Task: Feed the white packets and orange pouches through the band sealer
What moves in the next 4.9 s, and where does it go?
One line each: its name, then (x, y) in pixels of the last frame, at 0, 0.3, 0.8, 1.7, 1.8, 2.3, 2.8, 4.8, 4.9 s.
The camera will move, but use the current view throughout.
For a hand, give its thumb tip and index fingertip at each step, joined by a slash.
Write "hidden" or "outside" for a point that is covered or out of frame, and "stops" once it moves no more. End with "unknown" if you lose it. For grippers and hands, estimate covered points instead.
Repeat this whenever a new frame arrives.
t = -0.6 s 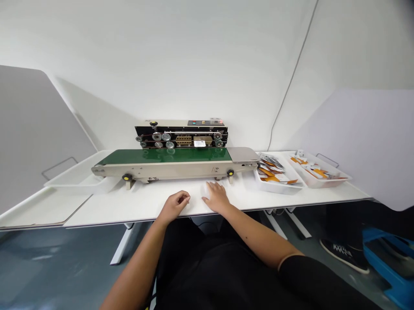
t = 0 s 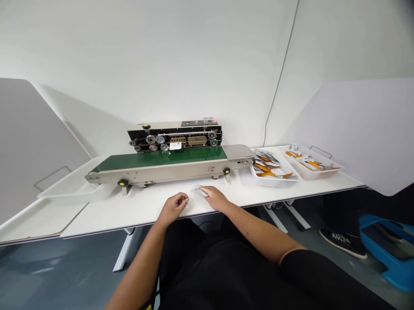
white printed packet: (202, 192) (200, 192) (200, 203) (205, 196) (205, 167) (215, 141) (131, 150) stops
white printed packet: hidden hidden (199, 191) (199, 191) (199, 191) (199, 191) (199, 191) (218, 140) (213, 141)
left hand: (188, 200)/(188, 201) (189, 201)/(189, 194) (193, 207)/(195, 203) (187, 201)/(187, 198) stops
right hand: (205, 195)/(198, 188) (206, 191)/(202, 187) (201, 204)/(203, 195) (207, 191)/(203, 190) (211, 164)/(208, 162) (215, 143)/(216, 141) (206, 150)/(205, 144) (220, 141)/(220, 139) (218, 143)/(218, 141)

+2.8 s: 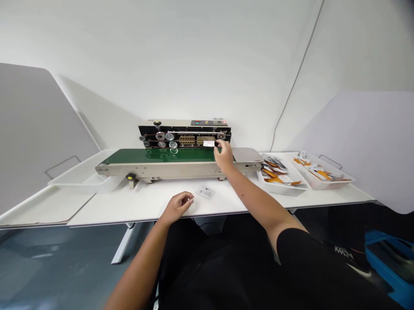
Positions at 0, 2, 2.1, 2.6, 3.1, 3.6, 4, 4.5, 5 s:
white printed packet: (206, 192) (234, 140) (229, 142) (197, 145) stops
right hand: (215, 149)/(214, 144) (229, 142)/(229, 140) (226, 144)/(226, 142) (221, 143)/(223, 140) (287, 159)/(291, 155) (273, 170)/(274, 170) (274, 176)/(269, 162) unknown

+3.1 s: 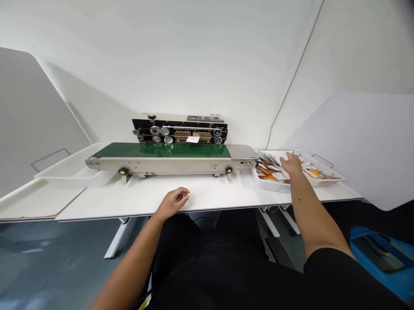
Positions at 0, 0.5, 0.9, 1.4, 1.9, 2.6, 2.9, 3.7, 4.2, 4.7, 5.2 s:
bunch of orange and white pouches: hidden hidden hidden hidden (268, 163) (271, 157) (272, 157) (271, 152) (270, 148) (205, 186) (203, 188)
left hand: (188, 196)/(189, 194) (189, 196)/(189, 196) (190, 197)/(189, 197) (190, 197)/(190, 198) (190, 197)/(189, 199) (190, 197)/(189, 199) (190, 197)/(190, 199) (190, 197)/(190, 199) (191, 197)/(190, 198) (189, 198)/(195, 185) (193, 199)/(195, 188)
right hand: (281, 158)/(285, 154) (267, 169)/(268, 168) (268, 174)/(264, 161) unknown

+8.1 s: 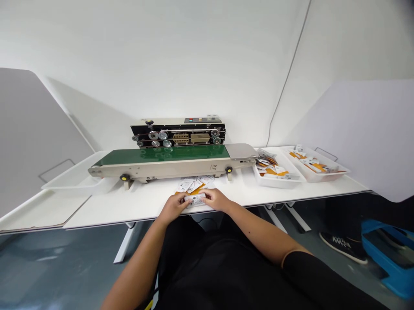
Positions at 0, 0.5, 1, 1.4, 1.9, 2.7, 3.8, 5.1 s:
white printed packet: (195, 199) (193, 205) (198, 178) (231, 135) (222, 139) (199, 142) stops
orange pouch: (198, 196) (198, 196) (198, 196) (198, 196) (198, 196) (194, 195) (194, 201) (188, 195)
left hand: (192, 200)/(189, 202) (191, 200)/(187, 205) (186, 198)/(187, 198) (188, 199)/(188, 199) (189, 199)/(188, 200) (189, 199)/(188, 201) (192, 201)/(192, 198) (183, 193)/(183, 195)
right hand: (201, 200)/(197, 196) (195, 203)/(199, 205) (201, 174)/(202, 176) (229, 137)/(230, 135) (221, 142)/(223, 140) (191, 192)/(187, 185) (197, 211)/(190, 213) (195, 195)/(195, 194)

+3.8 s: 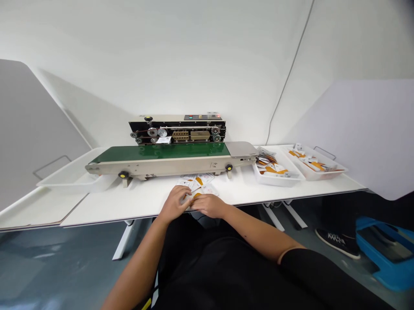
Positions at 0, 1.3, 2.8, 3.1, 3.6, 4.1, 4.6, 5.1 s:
orange pouch: (194, 199) (190, 193) (87, 180) stops
white printed packet: hidden hidden (189, 187) (188, 189) (188, 190) (187, 191) (179, 194) (186, 192)
left hand: (192, 198)/(192, 196) (182, 190)/(183, 192) (182, 191)/(182, 197) (183, 191)/(182, 197) (188, 193)/(187, 186) (186, 193)/(187, 185) (174, 192)/(176, 188) (181, 194)/(181, 196)
right hand: (197, 209)/(190, 210) (195, 192)/(195, 191) (202, 167)/(198, 161) (191, 197)/(191, 185) (192, 195)/(190, 188) (194, 195)/(188, 185) (185, 202)/(181, 190) (189, 192)/(187, 192)

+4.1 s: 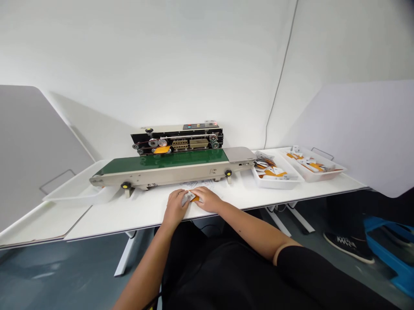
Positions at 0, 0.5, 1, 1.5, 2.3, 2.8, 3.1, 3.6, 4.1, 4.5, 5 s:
white printed packet: (189, 198) (180, 201) (187, 199) (216, 138) (206, 146) (187, 147) stops
orange pouch: hidden hidden hidden (190, 196) (190, 196) (192, 195) (187, 200) (186, 202) (189, 204) (193, 207) (193, 201)
left hand: (187, 200)/(189, 192) (176, 199)/(178, 196) (183, 201)/(183, 203) (182, 200)/(182, 203) (183, 201)/(183, 204) (189, 201)/(189, 198) (195, 205)/(194, 194) (196, 206)/(195, 197) (199, 218)/(201, 207) (198, 214)/(200, 207) (188, 205)/(194, 201)
right hand: (196, 202)/(189, 192) (186, 210)/(183, 197) (191, 199)/(189, 199) (222, 143)/(220, 142) (210, 148)/(212, 144) (195, 194)/(192, 185) (195, 203)/(192, 196) (196, 204)/(191, 200) (197, 198)/(194, 194) (195, 202)/(193, 197) (194, 206)/(191, 201)

